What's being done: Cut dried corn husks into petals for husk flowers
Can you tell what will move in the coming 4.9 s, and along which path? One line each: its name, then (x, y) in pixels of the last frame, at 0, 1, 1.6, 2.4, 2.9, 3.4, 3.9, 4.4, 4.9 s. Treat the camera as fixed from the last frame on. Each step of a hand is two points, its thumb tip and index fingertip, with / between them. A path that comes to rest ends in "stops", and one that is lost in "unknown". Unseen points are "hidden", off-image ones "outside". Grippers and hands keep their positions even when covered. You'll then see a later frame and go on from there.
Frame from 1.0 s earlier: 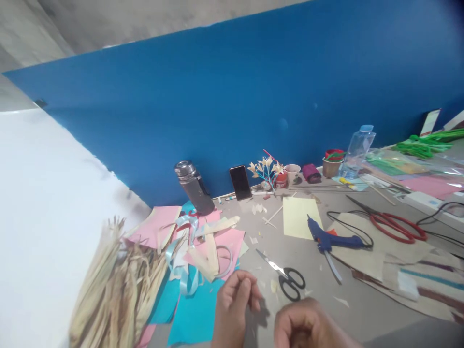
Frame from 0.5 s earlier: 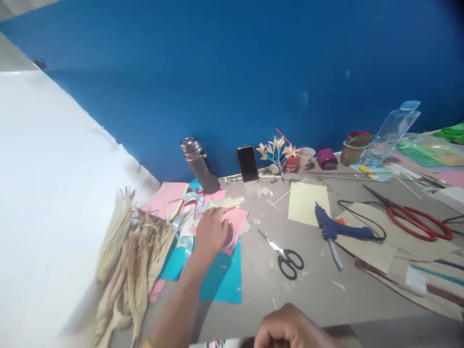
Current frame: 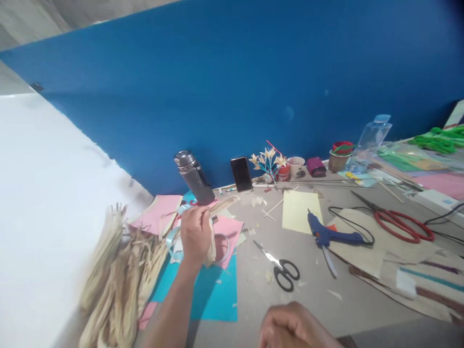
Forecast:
pale dried corn husk leaf: (218, 208) (280, 268) (276, 261) (257, 252) (259, 245) (279, 260) (278, 271) (282, 276) (269, 263)
left hand: (209, 213)/(213, 213) (261, 257)/(268, 281) (262, 244)/(266, 268) unknown

